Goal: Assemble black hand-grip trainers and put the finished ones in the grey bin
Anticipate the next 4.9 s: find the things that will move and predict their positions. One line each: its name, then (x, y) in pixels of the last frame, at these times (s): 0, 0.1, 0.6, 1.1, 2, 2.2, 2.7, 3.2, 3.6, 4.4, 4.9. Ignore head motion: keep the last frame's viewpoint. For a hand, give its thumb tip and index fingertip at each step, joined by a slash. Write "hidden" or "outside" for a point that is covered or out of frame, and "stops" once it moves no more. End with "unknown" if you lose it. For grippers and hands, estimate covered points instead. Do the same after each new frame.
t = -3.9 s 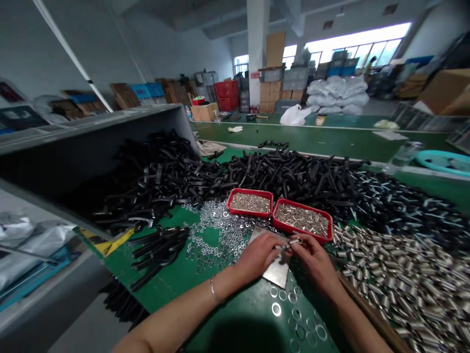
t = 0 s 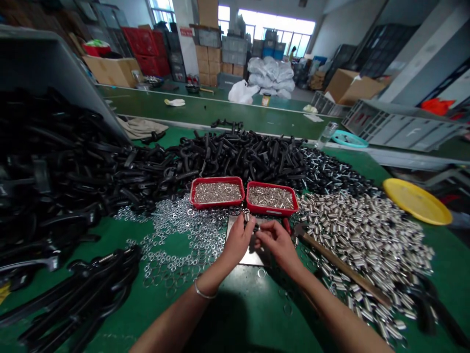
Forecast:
black grip handle with adjuster barrel: (253, 239) (255, 236) (249, 238) (248, 236) (251, 247) (256, 234) (257, 232) (257, 234) (256, 233) (257, 235) (255, 251)
silver coil spring: (246, 218) (249, 217) (240, 215) (238, 213) (249, 216) (251, 216) (250, 215) (252, 219) (251, 215) (250, 217) (250, 229)
adjusting screw with black knob: hidden hidden (305, 196) (310, 195) (267, 238) (265, 234) (262, 234) (261, 237) (260, 235) (261, 237) (262, 249)
left hand: (253, 219)/(254, 221) (254, 219)/(256, 220) (250, 216)/(249, 221) (248, 212)/(248, 218) (260, 221)/(261, 223) (258, 221)/(256, 225) (255, 220)/(254, 225) (257, 224)/(255, 227) (256, 221)/(254, 227) (257, 223)/(256, 228) (259, 231)/(257, 234)
right hand: (259, 233)/(262, 230) (258, 236)/(260, 232) (306, 197)/(303, 196) (310, 200)/(313, 196) (269, 243)/(267, 236) (264, 235)/(267, 240) (257, 239)/(261, 240) (259, 239)/(259, 246) (255, 241)/(262, 242) (258, 239)/(258, 246) (265, 246)/(264, 261)

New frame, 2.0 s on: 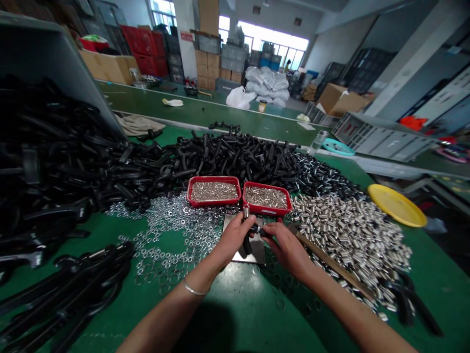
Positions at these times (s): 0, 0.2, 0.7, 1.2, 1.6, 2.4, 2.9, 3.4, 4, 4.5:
black grip handle with adjuster barrel: (248, 242) (252, 231) (253, 229) (253, 231) (252, 230) (252, 232) (251, 247) (247, 241) (237, 238) (237, 238)
silver coil spring: (246, 213) (247, 213) (246, 212) (248, 216) (247, 212) (247, 214) (246, 226) (250, 224) (253, 229) (253, 229)
adjusting screw with black knob: (263, 233) (261, 229) (258, 230) (257, 232) (256, 231) (257, 233) (258, 244) hidden hidden hidden
left hand: (256, 216)/(257, 219) (255, 217)/(253, 221) (252, 216)/(250, 221) (253, 220)/(251, 224) (252, 217)/(250, 223) (253, 219)/(252, 225) (255, 227)/(253, 230) (256, 231)/(251, 232) (253, 195)/(252, 199) (255, 191)/(255, 191)
right hand: (265, 238)/(263, 231) (260, 230)/(262, 236) (254, 234)/(256, 236) (255, 234)/(255, 241) (251, 236)/(257, 238) (254, 234)/(253, 242) (261, 240)/(259, 256) (271, 249)/(268, 251) (315, 249)/(305, 239) (310, 247)/(309, 246)

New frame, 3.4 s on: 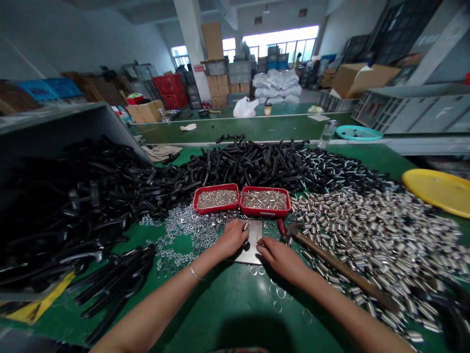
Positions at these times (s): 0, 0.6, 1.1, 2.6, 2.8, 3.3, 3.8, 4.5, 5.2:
wooden-handled hammer: (339, 265) (330, 263) (328, 260) (281, 239) (294, 252) stops
black grip handle with adjuster barrel: (245, 243) (235, 240) (235, 240) (239, 238) (246, 240) (248, 265) (249, 263) (254, 263) (249, 265)
curved black grip handle: hidden hidden hidden hidden hidden hidden (176, 174) (237, 250) (239, 245)
silver coil spring: (246, 227) (250, 231) (250, 231) (245, 231) (250, 224) (255, 233) (254, 233) (251, 231) (253, 237)
left hand: (249, 233)/(245, 234) (249, 199)/(250, 202) (245, 195)/(247, 195) (246, 241)/(230, 218) (251, 246)/(235, 222) (179, 183)/(187, 185) (183, 175)/(184, 175) (240, 230)/(243, 238) (240, 244)/(240, 245)
right hand: (259, 249)/(260, 252) (315, 250)/(305, 239) (305, 247)/(306, 247) (262, 232)/(259, 227) (250, 231)/(247, 234) (248, 236)/(245, 242) (251, 234)/(251, 240) (249, 232)/(254, 240) (246, 240)/(250, 248)

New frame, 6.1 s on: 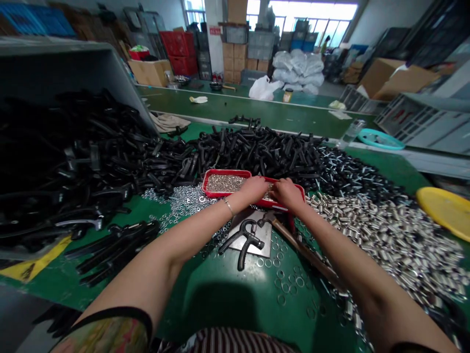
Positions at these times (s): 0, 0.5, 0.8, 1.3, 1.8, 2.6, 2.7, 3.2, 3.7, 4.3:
wooden-handled hammer: (303, 250) (303, 250) (303, 250) hidden hidden (298, 241) (296, 241) (295, 242) (317, 246) (329, 247)
black grip handle with adjuster barrel: (245, 249) (245, 249) (245, 249) (245, 249) (245, 248) (243, 248) (243, 249) (248, 244) (251, 238) (261, 240)
curved black grip handle: (233, 238) (233, 238) (233, 238) (233, 238) (239, 231) (243, 228) (243, 228) (242, 228) (244, 231) (248, 238)
left hand: (263, 189)/(262, 191) (264, 187)/(265, 190) (265, 184)/(263, 184) (256, 189)/(261, 189) (240, 224)/(239, 228) (246, 229)/(244, 233) (247, 230)/(245, 232) (252, 250)/(249, 229) (250, 241)/(244, 215) (252, 237)/(250, 222)
right hand: (273, 191)/(275, 191) (276, 184)/(276, 185) (270, 207)/(267, 208) (259, 218)/(255, 219) (256, 218)/(257, 221) (280, 232)/(285, 229) (283, 235)/(287, 233) (283, 238)/(282, 235) (306, 234)/(304, 231) (286, 228)/(292, 227)

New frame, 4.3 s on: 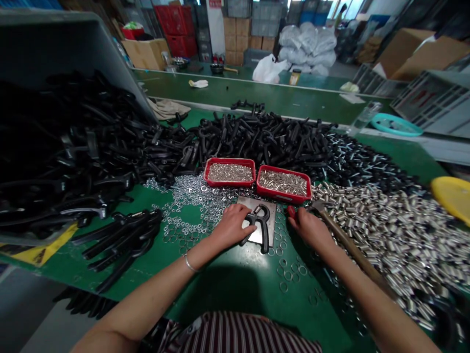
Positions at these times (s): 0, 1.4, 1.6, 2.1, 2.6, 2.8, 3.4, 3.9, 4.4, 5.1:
red-handled screwdriver: (292, 217) (277, 195) (288, 193) (280, 222) stops
curved black grip handle: (251, 227) (251, 231) (249, 230) (249, 228) (249, 228) (249, 228) (250, 229) (250, 228) (257, 218) (250, 230)
left hand: (255, 227)/(253, 212) (255, 226)/(251, 214) (253, 222)/(252, 208) (226, 168)/(226, 169) (232, 185)/(236, 183) (242, 203)/(248, 202) (252, 213)/(253, 215) (251, 216)/(250, 217) (257, 218)/(254, 219) (225, 172)/(225, 174)
right hand: (290, 218)/(296, 218) (272, 190)/(270, 201) (284, 196)/(288, 200) (262, 186)/(261, 188) (240, 171)/(240, 173) (247, 168)/(244, 169) (258, 217)/(260, 219) (258, 219)/(259, 220) (313, 226)/(309, 220) (325, 238)/(325, 242)

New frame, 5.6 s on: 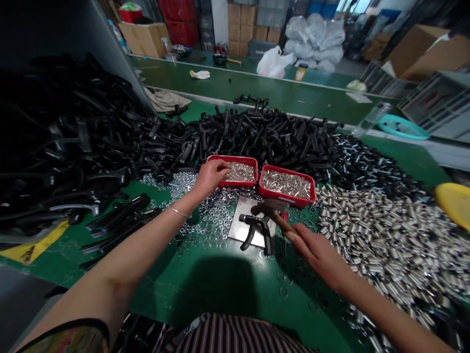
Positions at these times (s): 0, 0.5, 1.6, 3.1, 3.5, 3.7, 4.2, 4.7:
wooden-handled hammer: (297, 237) (307, 241) (313, 226) hidden hidden (316, 262) hidden hidden
black grip handle with adjuster barrel: (266, 233) (266, 234) (265, 233) (260, 241) (110, 207) hidden hidden hidden
curved black grip handle: (250, 233) (252, 232) (250, 232) (252, 246) (100, 212) hidden hidden hidden
bunch of assembled black hand-grip trainers: (117, 226) (117, 226) (117, 226) (117, 226) (117, 226) (118, 235) (111, 235) (95, 263)
left hand: (231, 173)/(233, 172) (260, 203)/(262, 205) (263, 209)/(261, 209) (251, 233)/(246, 230) (106, 209)/(106, 210) (89, 217)/(82, 221) (102, 225)/(111, 218) (61, 262)/(73, 256)
right hand: (287, 235)/(289, 242) (299, 234)/(296, 245) (304, 222)/(302, 232) unknown

